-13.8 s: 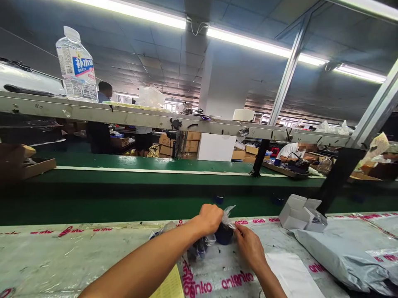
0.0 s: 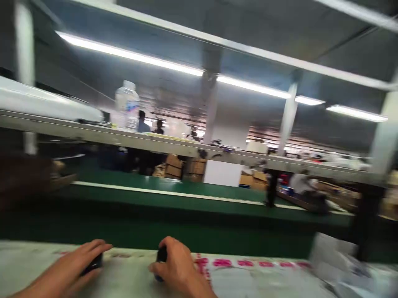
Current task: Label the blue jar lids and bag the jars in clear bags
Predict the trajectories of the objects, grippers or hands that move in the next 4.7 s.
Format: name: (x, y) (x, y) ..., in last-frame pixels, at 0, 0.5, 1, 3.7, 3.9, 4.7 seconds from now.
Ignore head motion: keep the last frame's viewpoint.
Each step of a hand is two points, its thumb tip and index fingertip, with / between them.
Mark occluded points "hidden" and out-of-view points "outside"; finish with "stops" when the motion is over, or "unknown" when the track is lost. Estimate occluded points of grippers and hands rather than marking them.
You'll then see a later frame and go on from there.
blue jar with dark lid: (162, 262) (80, 292) (89, 287) (93, 291) (91, 292) outside
blue jar with dark lid: (93, 263) outside outside stops
left hand: (96, 264)/(108, 251) outside/(63, 272) outside outside/(99, 269) outside/(100, 270) outside/(102, 283)
right hand: (153, 271)/(158, 250) outside/(95, 261) outside unknown

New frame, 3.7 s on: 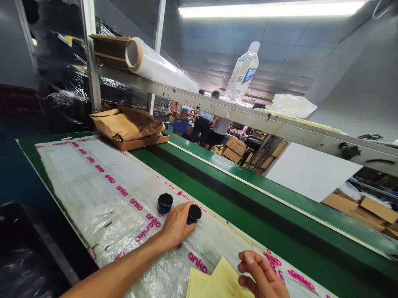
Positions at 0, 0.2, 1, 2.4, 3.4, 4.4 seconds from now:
blue jar with dark lid: (193, 215) (195, 216) (197, 226) (199, 231) stops
left hand: (194, 226)/(195, 204) (195, 226)/(197, 205) (196, 240)/(198, 214) (192, 241)/(203, 212) (193, 241)/(204, 212) (195, 239)/(203, 213)

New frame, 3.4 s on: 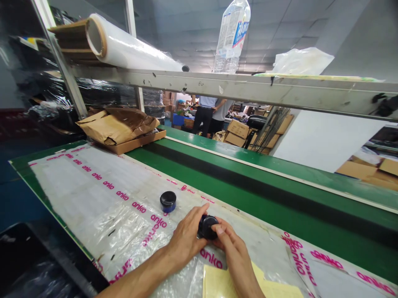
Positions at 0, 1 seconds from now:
right hand: (218, 225)/(210, 219) (210, 246)/(208, 234)

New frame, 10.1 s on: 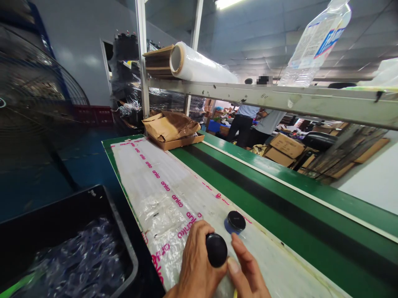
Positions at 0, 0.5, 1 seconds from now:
blue jar with dark lid: (216, 250) (218, 255) (220, 263)
left hand: (219, 255)/(214, 235) (223, 259)/(218, 238) (224, 262)/(220, 246)

